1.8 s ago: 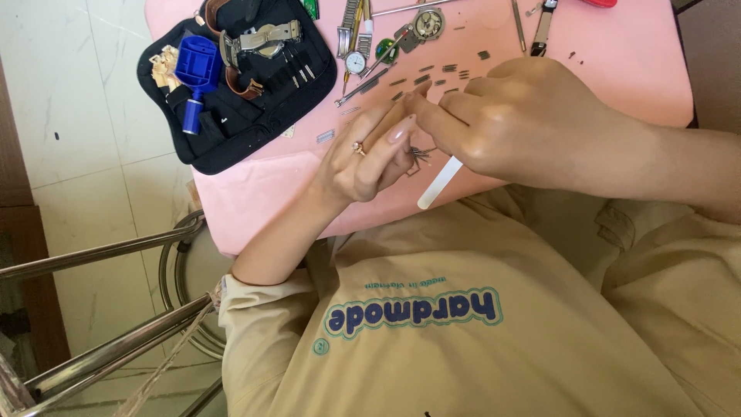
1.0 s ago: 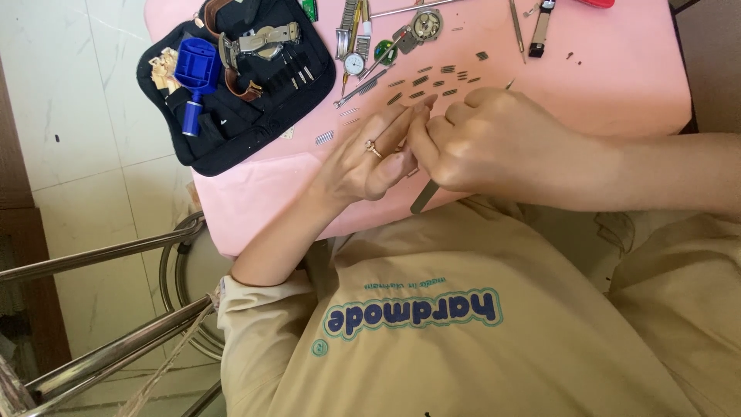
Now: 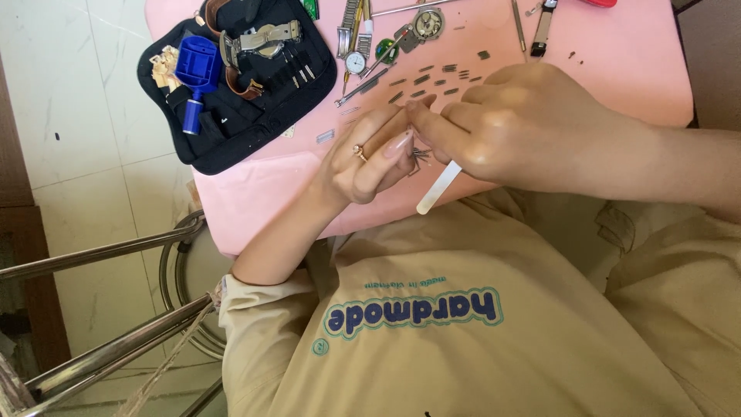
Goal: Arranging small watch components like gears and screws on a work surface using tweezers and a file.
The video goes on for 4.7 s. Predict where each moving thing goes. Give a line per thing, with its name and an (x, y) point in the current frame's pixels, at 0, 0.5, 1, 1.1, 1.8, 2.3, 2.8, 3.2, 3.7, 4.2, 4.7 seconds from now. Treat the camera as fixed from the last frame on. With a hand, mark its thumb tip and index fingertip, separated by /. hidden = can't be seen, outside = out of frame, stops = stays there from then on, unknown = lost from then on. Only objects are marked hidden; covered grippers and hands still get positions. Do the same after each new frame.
metal tweezers: (447, 175) (425, 189) (441, 161) (446, 166) (446, 167) (447, 169) (466, 169) (479, 221) (499, 306) (496, 141) (532, 111)
left hand: (413, 135)/(405, 133) (422, 141)/(415, 141) (401, 129)/(389, 135) (400, 130)/(388, 134) (396, 128)/(368, 105) (379, 133)/(330, 95) (368, 118)/(315, 57) (365, 107)/(287, 42) (361, 108)/(286, 37) (363, 92)/(285, 26) (349, 94)/(308, 35)
right hand: (444, 126)/(422, 106) (437, 127)/(417, 104) (441, 108)/(417, 88) (442, 112)/(413, 90) (444, 115)/(411, 96) (428, 113)/(409, 95) (434, 120)/(405, 105) (547, 346)/(541, 340) (562, 380)/(601, 367) (478, 158)/(444, 127) (504, 121)/(453, 96)

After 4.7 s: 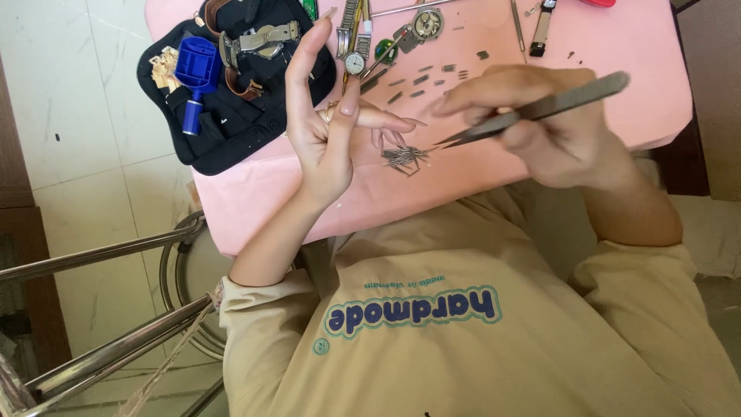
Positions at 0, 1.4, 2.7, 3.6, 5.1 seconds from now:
metal tweezers: (530, 112) (457, 78) (483, 48) (440, 104) (444, 104)
left hand: (348, 95)/(307, 35) (358, 89)/(314, 31) (346, 105)/(283, 46) (374, 202)/(317, 81) (367, 196)/(332, 59)
right hand: (503, 123)/(452, 98) (417, 97)/(419, 85) (445, 59)/(438, 63) (402, 108)/(396, 100) (408, 109)/(399, 100)

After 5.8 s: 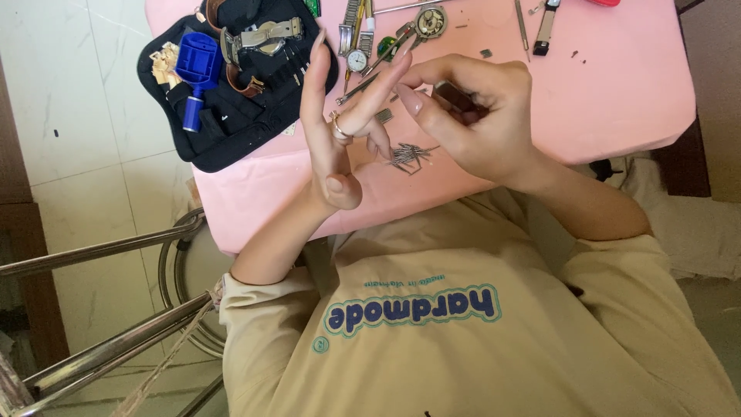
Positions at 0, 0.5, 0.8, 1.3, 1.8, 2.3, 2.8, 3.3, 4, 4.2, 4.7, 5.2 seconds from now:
metal tweezers: (454, 97) (448, 105) (445, 104) (451, 95) (445, 111) (446, 110) (448, 110) (430, 118) (426, 121) (424, 123) (431, 124) (435, 122)
left hand: (324, 182)/(316, 56) (337, 183)/(319, 51) (370, 193)/(335, 58) (339, 175)/(324, 49) (342, 176)/(325, 51) (340, 173)/(324, 47) (341, 174)/(329, 48) (330, 167)/(326, 45) (324, 156)/(328, 46) (326, 153)/(333, 44) (312, 144)/(333, 36) (311, 142)/(333, 36)
right hand: (412, 102)/(405, 90) (408, 110)/(395, 89) (402, 104)/(394, 90) (405, 107)/(396, 90) (406, 105)/(399, 86) (406, 108)/(398, 88) (410, 102)/(408, 85) (422, 118)/(401, 91) (415, 120)/(400, 92) (408, 118)/(397, 98) (413, 109)/(407, 101) (408, 110)/(399, 93)

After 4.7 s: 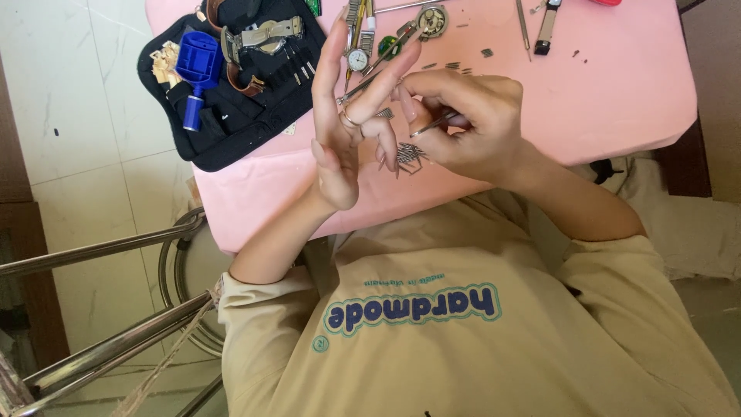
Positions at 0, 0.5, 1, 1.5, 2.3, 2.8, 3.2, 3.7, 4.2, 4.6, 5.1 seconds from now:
metal tweezers: (433, 124) (437, 121) (430, 125) (442, 119) (436, 122) (453, 109) (445, 117) (447, 117) (443, 115) (453, 101) (448, 112)
left hand: (314, 143)/(336, 34) (313, 141)/(335, 35) (350, 171)/(344, 44) (326, 151)/(337, 39) (352, 168)/(351, 41) (333, 154)/(344, 36) (333, 157)/(339, 36) (338, 160)/(342, 36) (396, 190)/(365, 61) (357, 171)/(352, 38) (361, 175)/(347, 43)
right hand: (415, 109)/(409, 100) (410, 109)/(401, 93) (411, 112)/(403, 99) (420, 112)/(406, 91) (416, 109)/(409, 101) (421, 93)/(415, 85) (417, 104)/(409, 81) (419, 97)/(412, 88) (414, 97)/(407, 81) stops

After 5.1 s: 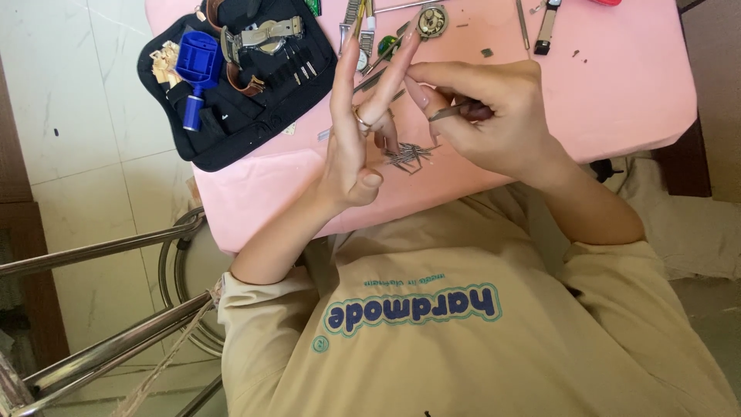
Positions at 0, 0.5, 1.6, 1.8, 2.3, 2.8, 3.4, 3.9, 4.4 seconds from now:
left hand: (363, 175)/(349, 42) (396, 175)/(366, 54) (347, 153)/(342, 35) (352, 154)/(341, 35) (387, 175)/(364, 56) (351, 154)/(350, 36) (331, 143)/(337, 35) (378, 173)/(353, 50) (336, 138)/(347, 28)

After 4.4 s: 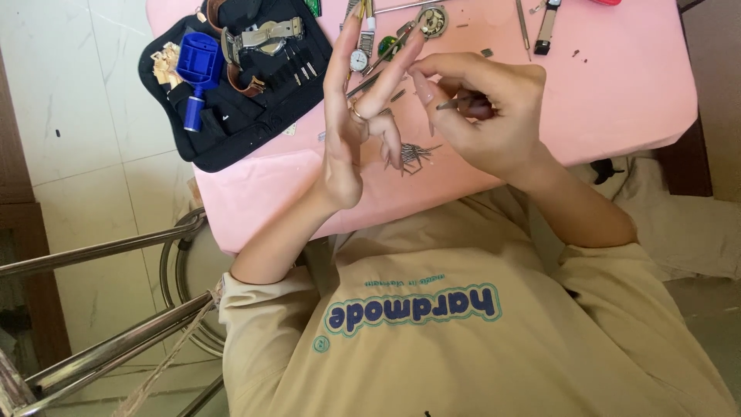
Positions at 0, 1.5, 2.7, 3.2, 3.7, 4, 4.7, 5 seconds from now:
metal tweezers: (457, 103) (454, 97) (455, 105) (453, 102) (466, 98) (478, 98) (540, 93) (549, 86)
left hand: (335, 137)/(346, 27) (347, 151)/(339, 36) (338, 150)/(339, 34) (306, 130)/(339, 27) (284, 109)/(347, 22) (283, 115)/(341, 24) (387, 122)/(354, 37) (444, 159)/(434, 86)
right hand: (422, 87)/(418, 69) (419, 80)/(417, 64) (419, 88)/(416, 70) (414, 94)/(410, 69) (419, 85)/(426, 88) (433, 80)/(435, 55) (499, 74)/(510, 83) (507, 64)/(511, 81)

